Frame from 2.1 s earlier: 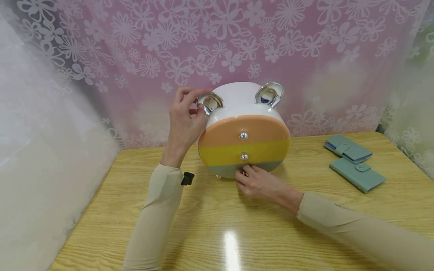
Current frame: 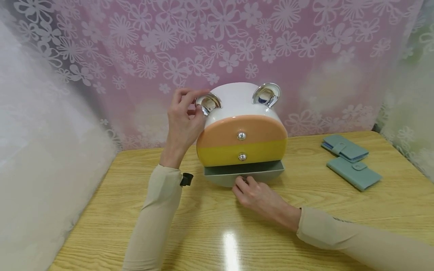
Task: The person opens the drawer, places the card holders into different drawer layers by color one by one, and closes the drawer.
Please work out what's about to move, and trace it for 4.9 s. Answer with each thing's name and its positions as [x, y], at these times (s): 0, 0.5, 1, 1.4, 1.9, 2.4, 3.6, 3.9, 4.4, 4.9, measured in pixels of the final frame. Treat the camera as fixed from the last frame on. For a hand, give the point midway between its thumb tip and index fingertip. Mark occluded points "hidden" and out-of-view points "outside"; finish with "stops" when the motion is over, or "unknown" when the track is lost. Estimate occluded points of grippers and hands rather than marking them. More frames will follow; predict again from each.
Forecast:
green drawer with silver knob: [243, 175] [244, 178] [245, 181] [246, 184] stops
right hand: [246, 185] [247, 188] [248, 193] [248, 197] [247, 197] [251, 190] [294, 166] [305, 162] [318, 156] [324, 155]

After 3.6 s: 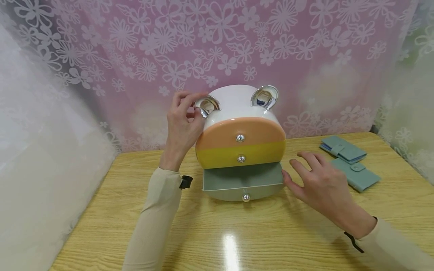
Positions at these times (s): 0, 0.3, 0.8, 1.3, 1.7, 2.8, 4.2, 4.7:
teal card holder with snap strap: [355, 175] [355, 175] [355, 175] [355, 175] [355, 175] [339, 171] [339, 172] [335, 168]
right hand: [292, 168] [304, 163] [317, 157] [322, 156] [334, 164] [343, 175] [348, 175] [347, 172]

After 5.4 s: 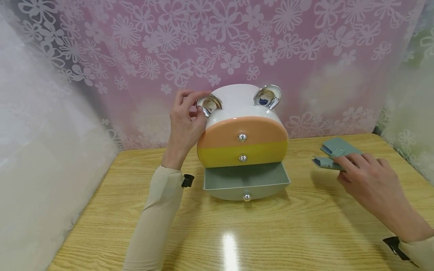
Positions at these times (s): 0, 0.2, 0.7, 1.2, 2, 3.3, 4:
teal card holder with snap strap: [332, 163] [328, 163] [318, 160] [307, 163] [287, 167] [255, 172] [251, 172]
right hand: [344, 166] [342, 165] [332, 164] [320, 167] [301, 171] [264, 175] [262, 175]

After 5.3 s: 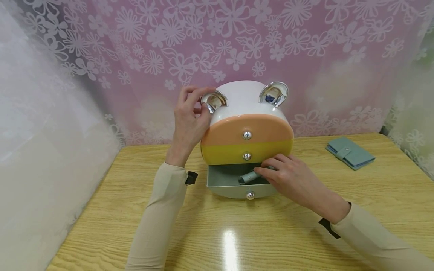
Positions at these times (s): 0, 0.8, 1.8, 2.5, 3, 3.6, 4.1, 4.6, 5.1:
right hand: [264, 174] [269, 174] [275, 173] [282, 172] [288, 169] [296, 168] [303, 165] [310, 162] [319, 158]

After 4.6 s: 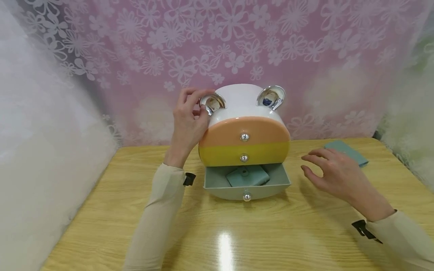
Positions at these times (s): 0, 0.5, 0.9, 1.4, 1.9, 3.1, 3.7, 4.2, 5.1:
teal card holder with snap strap: [347, 152] [347, 152] [347, 152] [347, 152] [336, 154] [334, 157] [340, 156] [340, 159] [336, 157]
right hand: [306, 164] [315, 160] [323, 160] [331, 158] [337, 160] [341, 162] stops

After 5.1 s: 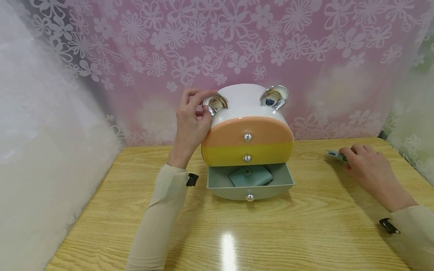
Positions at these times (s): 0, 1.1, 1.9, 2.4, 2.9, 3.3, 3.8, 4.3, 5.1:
teal card holder with snap strap: [340, 156] [339, 151] [338, 149] [338, 149] [333, 153] [329, 155] [323, 158] [316, 163] [304, 172]
right hand: [347, 160] [350, 156] [352, 158] [351, 162] [346, 165] [343, 167] [334, 172] [328, 176] [316, 186]

